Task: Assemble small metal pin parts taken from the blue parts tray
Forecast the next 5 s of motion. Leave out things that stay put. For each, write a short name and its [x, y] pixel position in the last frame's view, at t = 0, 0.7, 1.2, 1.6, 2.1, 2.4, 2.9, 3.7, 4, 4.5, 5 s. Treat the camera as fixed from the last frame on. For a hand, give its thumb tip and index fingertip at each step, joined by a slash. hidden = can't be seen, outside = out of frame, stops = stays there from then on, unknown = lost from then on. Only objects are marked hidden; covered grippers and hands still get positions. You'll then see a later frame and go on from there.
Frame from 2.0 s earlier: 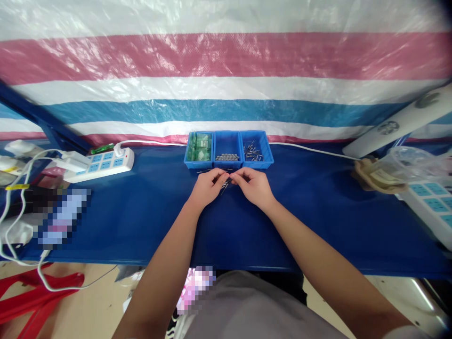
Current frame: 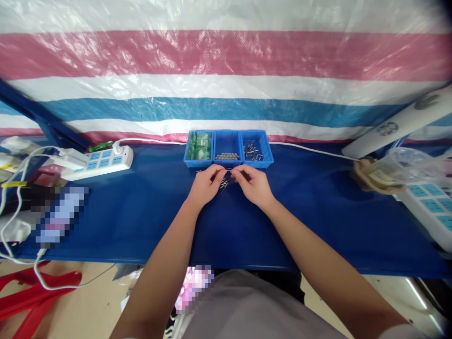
thin metal pin: [229, 170] [229, 170] [238, 166] [243, 169] [241, 173] [232, 170] stops
right hand: [233, 171]/[231, 174] [234, 169]/[235, 178] [244, 159]/[244, 174] [246, 161]/[242, 160] [243, 178]/[240, 173] [238, 174]/[235, 168] [235, 174]/[235, 169] stops

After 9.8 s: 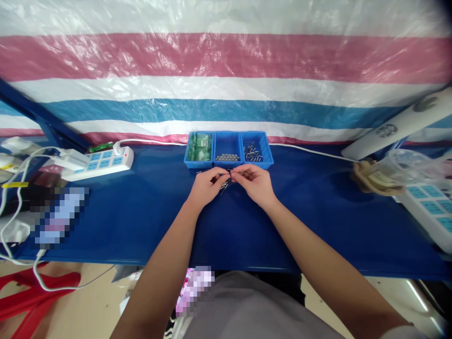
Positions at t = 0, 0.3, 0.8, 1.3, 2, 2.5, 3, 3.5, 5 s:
left hand: [228, 176]/[229, 175] [226, 174]/[222, 184] [226, 174]/[226, 180] [228, 176]/[229, 176] [229, 177]/[228, 176] [229, 176]/[228, 173] [225, 172]/[227, 177] stops

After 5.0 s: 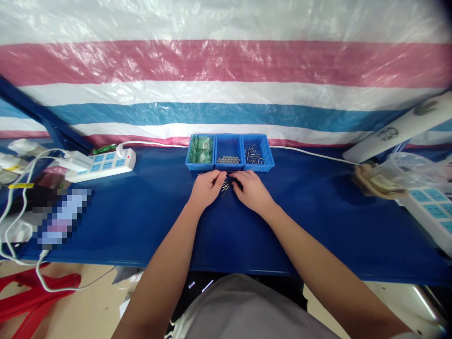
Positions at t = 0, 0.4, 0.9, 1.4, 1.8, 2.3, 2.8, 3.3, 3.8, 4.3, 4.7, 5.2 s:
right hand: [235, 182]/[228, 177] [234, 184]/[227, 176] [233, 184]/[225, 176] [234, 184]/[226, 177] [234, 183]/[226, 177] [235, 182]/[229, 182] [235, 183]/[232, 182] [236, 182]/[235, 183] [244, 183]/[240, 181] [240, 182]/[239, 179] [239, 180]/[237, 176] [235, 178]/[236, 175]

